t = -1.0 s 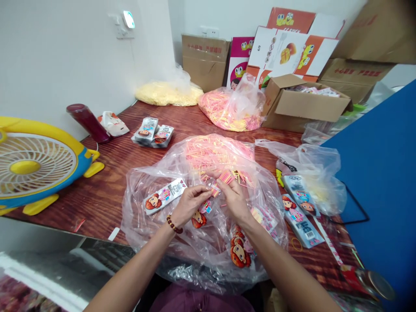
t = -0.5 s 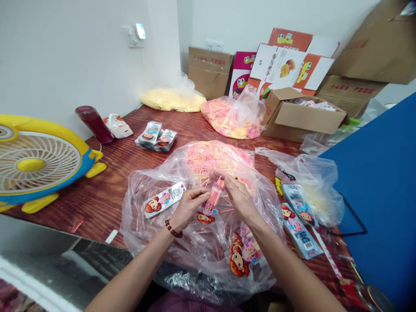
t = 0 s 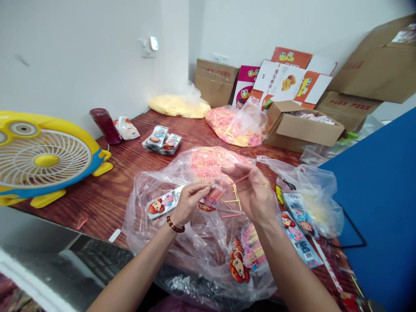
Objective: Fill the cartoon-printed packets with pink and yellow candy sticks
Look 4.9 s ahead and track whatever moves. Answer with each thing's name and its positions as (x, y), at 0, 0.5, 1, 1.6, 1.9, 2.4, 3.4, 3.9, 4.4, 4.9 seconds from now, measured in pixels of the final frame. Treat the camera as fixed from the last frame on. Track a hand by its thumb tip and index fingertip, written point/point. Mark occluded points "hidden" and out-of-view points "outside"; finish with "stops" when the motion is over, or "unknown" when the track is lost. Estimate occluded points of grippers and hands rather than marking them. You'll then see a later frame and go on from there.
cartoon-printed packet: (211, 198) (214, 201) (217, 205) (223, 216) (233, 221) (252, 253) (248, 253) stops
bunch of pink and yellow candy sticks: (214, 194) (217, 195) (223, 196) (234, 209) (250, 219) (269, 240) (257, 240) stops
left hand: (211, 190)/(214, 188) (215, 189)/(220, 185) (223, 199)/(223, 197) (232, 210)/(228, 213) (243, 223)/(244, 217) (254, 250)/(258, 242) (202, 206)/(202, 199) (185, 197)/(182, 191) (181, 195)/(178, 189) (180, 193)/(177, 189)
right hand: (254, 168)/(239, 166) (228, 187)/(227, 191) (233, 185)/(237, 195) (237, 205)/(232, 202) (248, 210)/(250, 216) (269, 241)/(282, 255) (244, 189)/(243, 188) unknown

